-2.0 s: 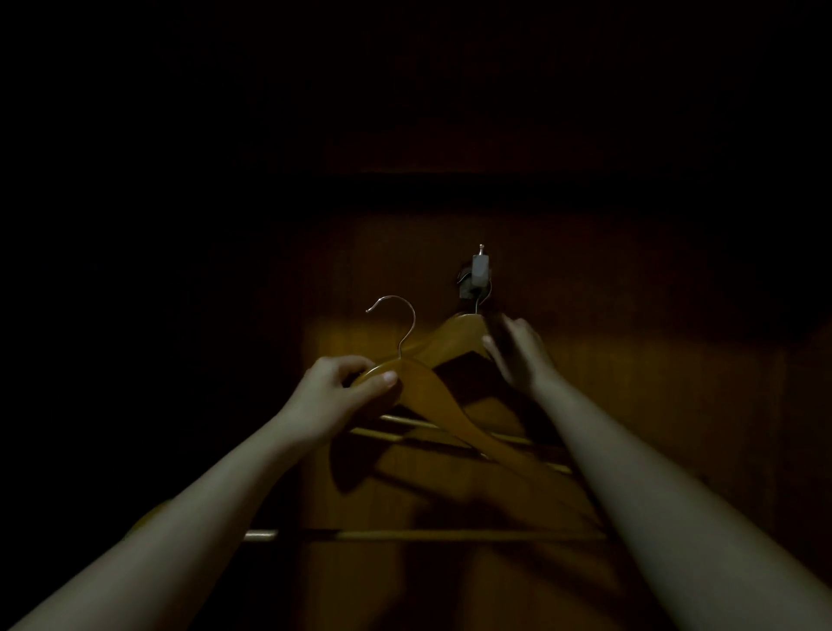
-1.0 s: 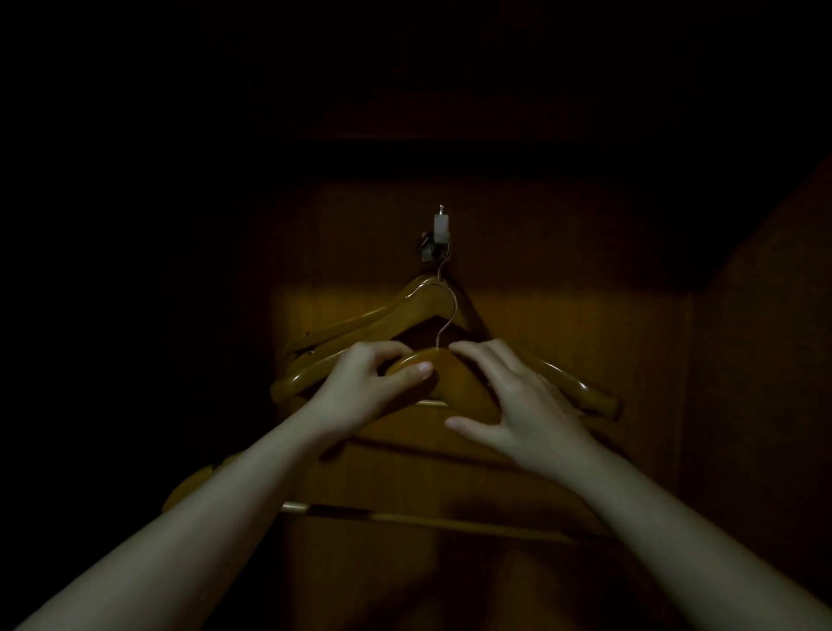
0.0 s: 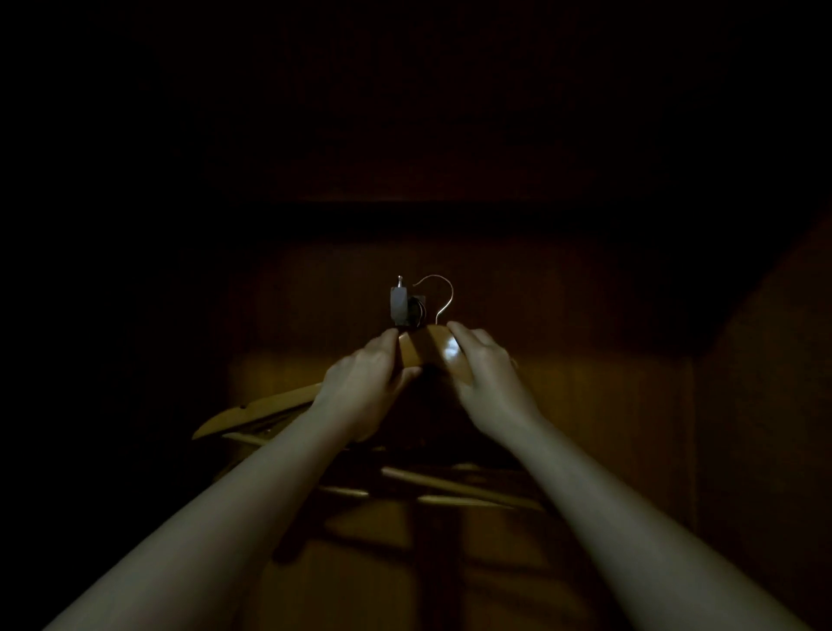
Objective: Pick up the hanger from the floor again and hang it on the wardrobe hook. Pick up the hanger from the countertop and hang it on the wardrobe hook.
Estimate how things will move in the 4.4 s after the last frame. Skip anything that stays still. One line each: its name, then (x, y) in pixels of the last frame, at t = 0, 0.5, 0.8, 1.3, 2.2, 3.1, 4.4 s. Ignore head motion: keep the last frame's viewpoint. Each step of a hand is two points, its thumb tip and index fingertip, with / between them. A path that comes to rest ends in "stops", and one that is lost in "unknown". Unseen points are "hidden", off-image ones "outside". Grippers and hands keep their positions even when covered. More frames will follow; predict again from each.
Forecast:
honey-brown wooden hanger: (429, 351) (405, 369) (405, 366) (412, 384) (412, 384) hidden hidden
left hand: (418, 362)/(405, 324) (395, 379)/(382, 347) (397, 379)/(376, 342) (396, 435)/(361, 379) outside unknown
right hand: (451, 371)/(446, 312) (416, 386)/(416, 343) (418, 386)/(428, 341) (428, 428)/(430, 384) outside unknown

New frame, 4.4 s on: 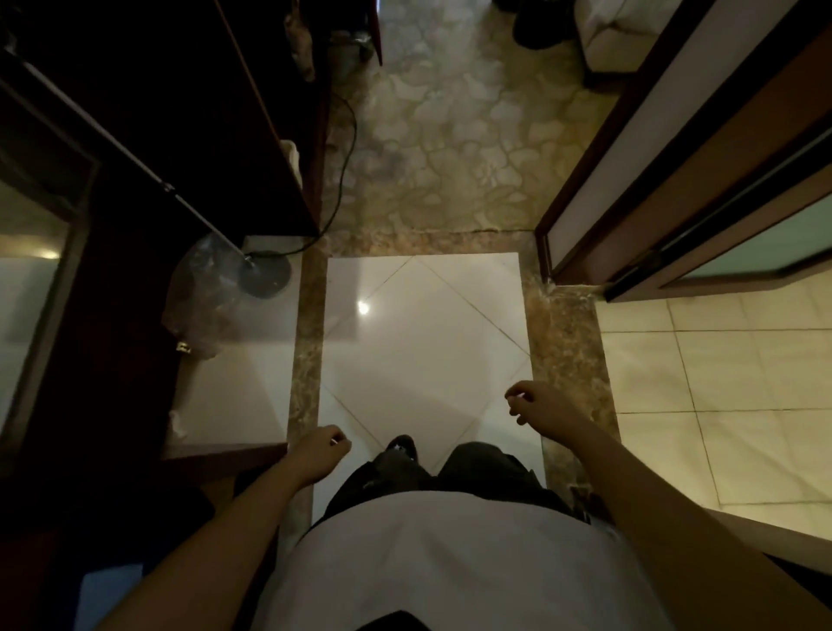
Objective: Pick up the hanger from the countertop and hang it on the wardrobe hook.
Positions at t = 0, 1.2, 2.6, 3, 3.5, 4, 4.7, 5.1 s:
left hand: (349, 440)/(345, 445) (371, 188)/(371, 199) outside outside outside outside outside outside
right hand: (511, 397)/(506, 398) (513, 95)/(510, 108) outside outside outside outside outside outside

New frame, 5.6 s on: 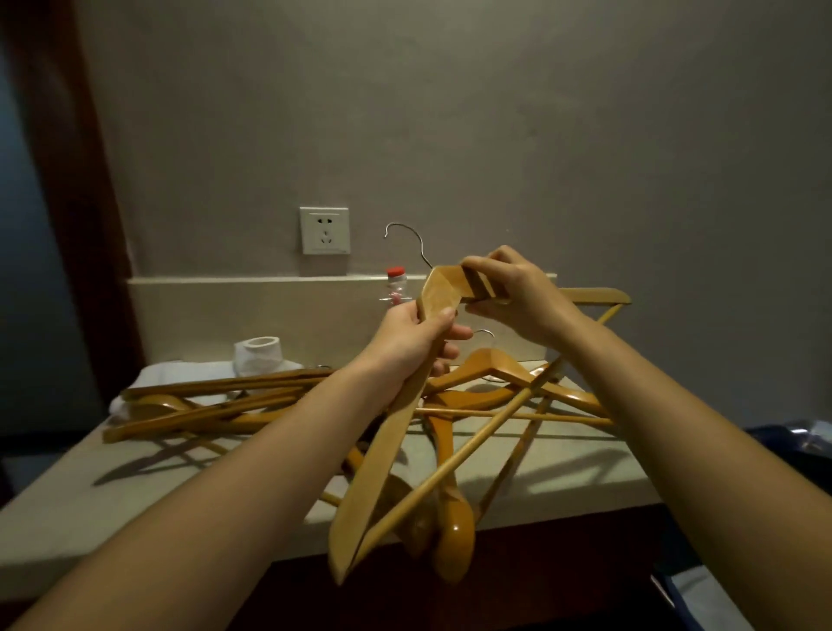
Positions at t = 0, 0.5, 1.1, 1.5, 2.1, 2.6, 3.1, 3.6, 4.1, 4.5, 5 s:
pale wooden hanger: (439, 302) (165, 286) (160, 273) (159, 286) (153, 291) (110, 268) outside outside hidden hidden hidden
orange-brown wooden hanger: (254, 381) (254, 381) (254, 381) (223, 327) (215, 295) (127, 234) hidden hidden outside outside outside
left hand: (451, 309)/(458, 315) (172, 293)/(194, 309) (173, 285)/(189, 297) (170, 294)/(186, 298) (165, 300)/(180, 302) (125, 277)/(146, 284) outside outside unknown
right hand: (472, 305)/(458, 260) (329, 316)/(312, 281) (326, 365)/(336, 363) (314, 376)/(323, 361) (326, 343)/(338, 333) (331, 294)/(336, 311) (237, 313)/(229, 346) (70, 558)/(66, 581) outside outside outside

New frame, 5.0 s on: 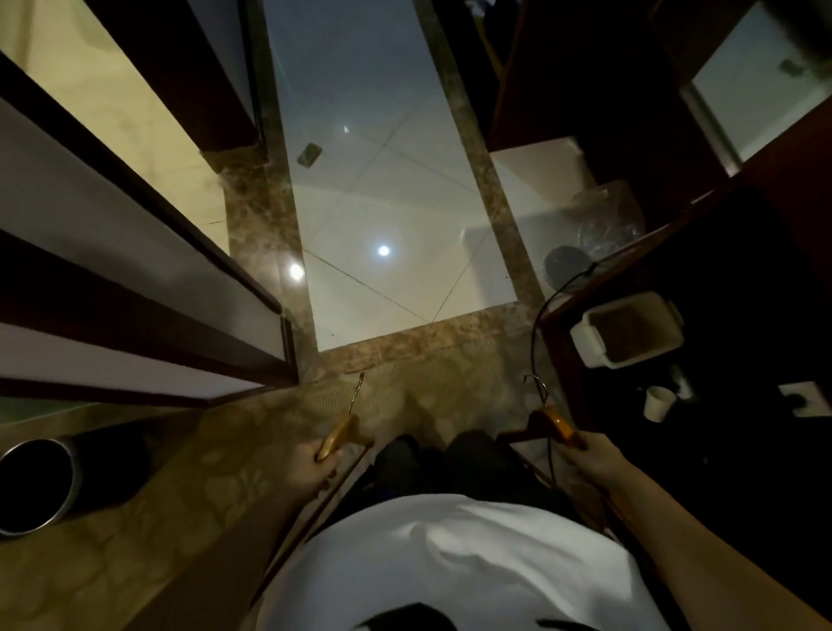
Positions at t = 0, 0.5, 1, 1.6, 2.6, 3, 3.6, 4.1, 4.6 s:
pale wooden hanger: (338, 438) (374, 307) (380, 240) (372, 71) outside outside outside outside outside
orange-brown wooden hanger: (553, 425) (563, 315) (522, 105) (530, 90) outside outside outside outside outside
left hand: (336, 452)/(339, 466) (370, 323)/(378, 322) (375, 257)/(382, 256) (365, 80)/(369, 84) outside outside outside outside outside
right hand: (560, 452)/(564, 458) (563, 332)/(563, 340) (528, 121)/(525, 129) (533, 101)/(534, 116) outside outside outside outside outside

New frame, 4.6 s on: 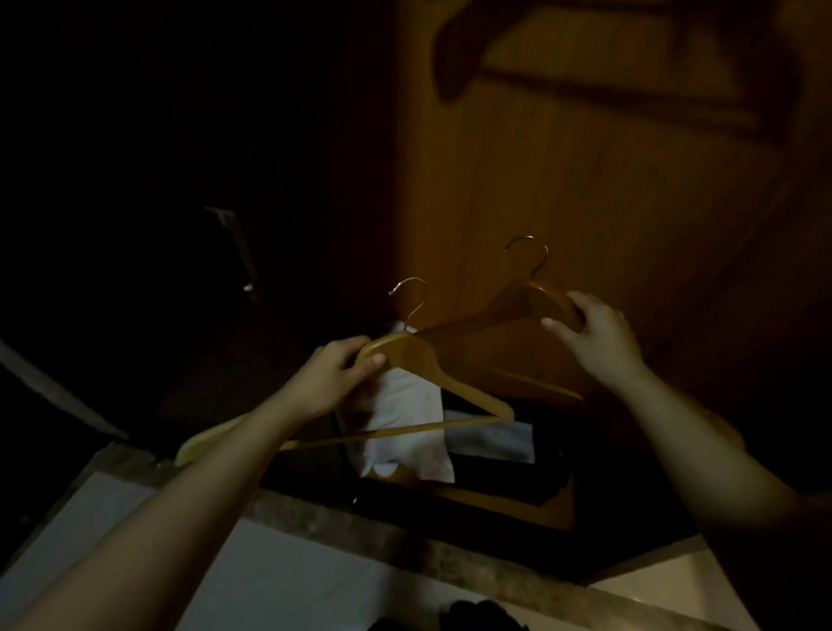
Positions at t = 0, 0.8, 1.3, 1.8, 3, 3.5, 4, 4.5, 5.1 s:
pale wooden hanger: (407, 356) outside outside outside outside outside outside outside outside
orange-brown wooden hanger: (533, 303) outside outside outside outside stops
left hand: (384, 356)/(388, 365) outside outside outside outside outside outside outside (581, 236)/(579, 236)
right hand: (541, 318)/(553, 298) outside outside outside outside outside outside outside (637, 239)/(625, 223)

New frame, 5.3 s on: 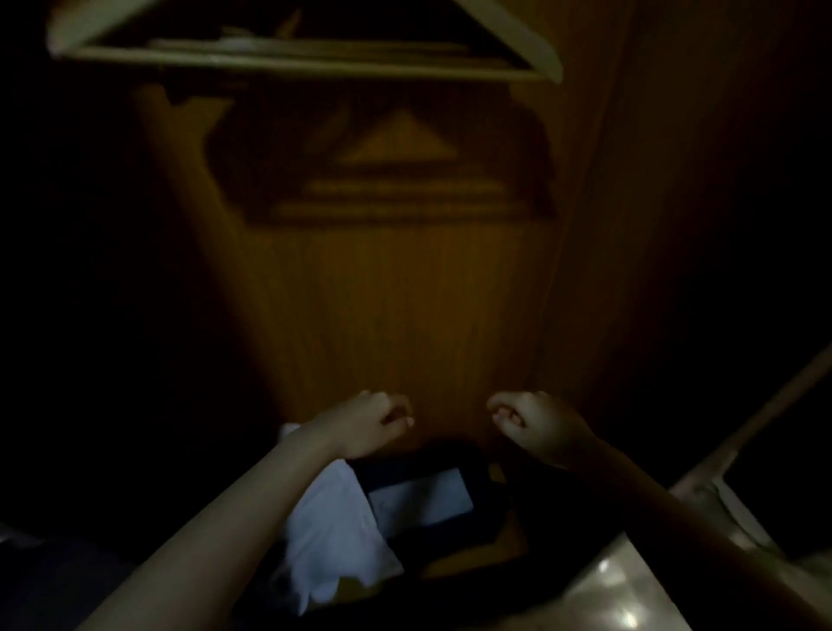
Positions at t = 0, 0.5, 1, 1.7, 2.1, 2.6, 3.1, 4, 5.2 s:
left hand: (412, 417)/(409, 420) outside outside outside outside outside outside outside outside
right hand: (494, 412)/(487, 408) outside outside outside outside outside outside outside outside

